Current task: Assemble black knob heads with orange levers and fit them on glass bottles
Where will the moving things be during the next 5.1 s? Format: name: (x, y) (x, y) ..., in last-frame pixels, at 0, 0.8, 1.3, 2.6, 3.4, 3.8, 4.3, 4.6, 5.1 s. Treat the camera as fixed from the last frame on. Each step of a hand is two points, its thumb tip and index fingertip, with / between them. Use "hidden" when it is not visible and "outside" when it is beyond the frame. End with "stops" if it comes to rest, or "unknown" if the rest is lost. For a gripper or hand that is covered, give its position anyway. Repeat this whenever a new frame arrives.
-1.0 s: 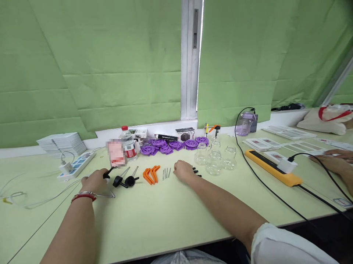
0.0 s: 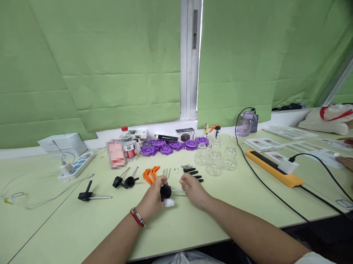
black knob head with metal rod: (166, 191) (158, 190) stops
left hand: (173, 203)/(168, 184) (167, 196)/(164, 192) stops

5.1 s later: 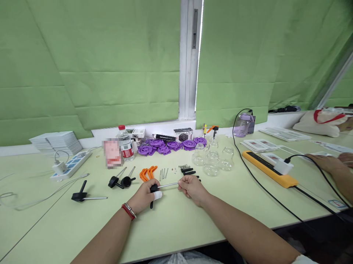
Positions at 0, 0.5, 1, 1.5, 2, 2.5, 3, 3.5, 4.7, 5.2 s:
black knob head with metal rod: (154, 188) (155, 189) (155, 189) (154, 188) (153, 189) (154, 188) (154, 188) (154, 188) (146, 184) (99, 178)
left hand: (163, 193)/(160, 190) (163, 194)/(160, 191) (163, 194)/(161, 191) (162, 193)/(159, 190) (162, 194)/(159, 190) (162, 193)/(159, 190) (162, 194)/(160, 190) (163, 193)/(160, 190) (152, 183)/(150, 180) (103, 177)/(100, 178)

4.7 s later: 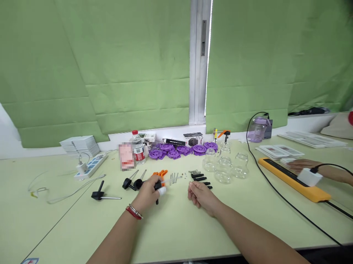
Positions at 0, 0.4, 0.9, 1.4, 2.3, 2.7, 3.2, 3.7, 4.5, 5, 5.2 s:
black knob head with metal rod: (158, 186) (115, 179) (120, 186) stops
black knob head with metal rod: (98, 195) (98, 195) (98, 195) (98, 195) (131, 203) (174, 196) (177, 205) (174, 197) (171, 193) stops
left hand: (162, 186)/(161, 183) (118, 177)/(115, 179) (119, 181)/(118, 183) (98, 194)/(105, 182) (133, 210)/(135, 202) (172, 191)/(168, 197) (183, 209)/(182, 203) (180, 204)/(177, 204) (176, 199)/(173, 200) stops
right hand: (189, 183)/(189, 192) (186, 188)/(189, 194) (187, 188)/(189, 195) (184, 173)/(184, 175) (186, 173)/(183, 176) (188, 184)/(189, 188) (189, 185)/(187, 189) (191, 181)/(191, 184) (191, 190)/(193, 190) (191, 191)/(192, 193) (192, 191)/(193, 193)

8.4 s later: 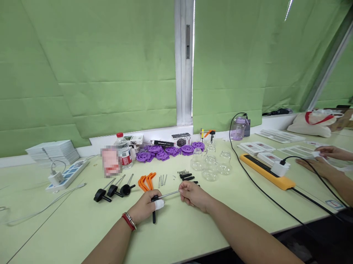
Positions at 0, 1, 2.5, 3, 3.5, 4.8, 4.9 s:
black knob head with metal rod: (156, 199) (156, 199) (132, 188) (88, 198) (89, 196) (86, 200) (86, 200)
left hand: (165, 202)/(161, 203) (165, 202)/(162, 203) (150, 192)/(148, 192) (91, 192)/(87, 197) (91, 188)/(89, 189) (126, 187)/(128, 175) (126, 188)/(129, 176)
right hand: (179, 191)/(180, 192) (178, 189)/(181, 194) (177, 191)/(180, 196) (177, 194)/(179, 198) (177, 196)/(179, 199) (148, 184)/(149, 186) (150, 179)/(152, 184)

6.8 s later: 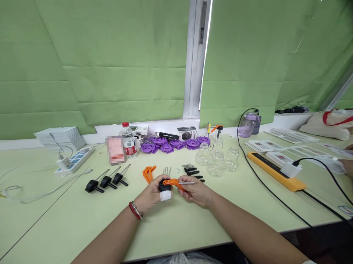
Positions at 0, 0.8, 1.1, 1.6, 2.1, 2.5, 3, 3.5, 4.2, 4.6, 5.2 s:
black knob head with metal rod: (165, 186) (150, 176) (151, 176) (151, 175) (153, 176) (166, 185) (167, 188) (166, 192) (167, 189) (164, 189) (163, 185)
orange lever: (174, 183) (158, 171) (159, 170) (157, 169) (157, 170) (172, 181) (165, 183) (169, 183) (174, 184) (171, 183) (173, 186)
thin metal pin: (170, 171) (170, 171) (170, 171) (168, 176) (169, 178) (167, 171) hidden hidden (166, 200) (160, 198) (159, 194)
left hand: (173, 195)/(172, 181) (150, 168)/(156, 169) (151, 169)/(154, 170) (147, 168)/(152, 170) (149, 168)/(155, 170) (163, 174)/(170, 179) (165, 176)/(169, 184) (168, 182)/(171, 184) (171, 188)/(174, 186) (169, 185)/(171, 185) (166, 180)/(169, 183)
right hand: (179, 185)/(179, 186) (175, 184)/(172, 186) (170, 182)/(169, 183) (170, 183)/(170, 184) (170, 188)/(168, 190) (169, 166)/(169, 165) (165, 179)/(163, 180) (164, 196)/(161, 187) (191, 172)/(187, 169) (173, 185)/(169, 184) (174, 183)/(171, 188)

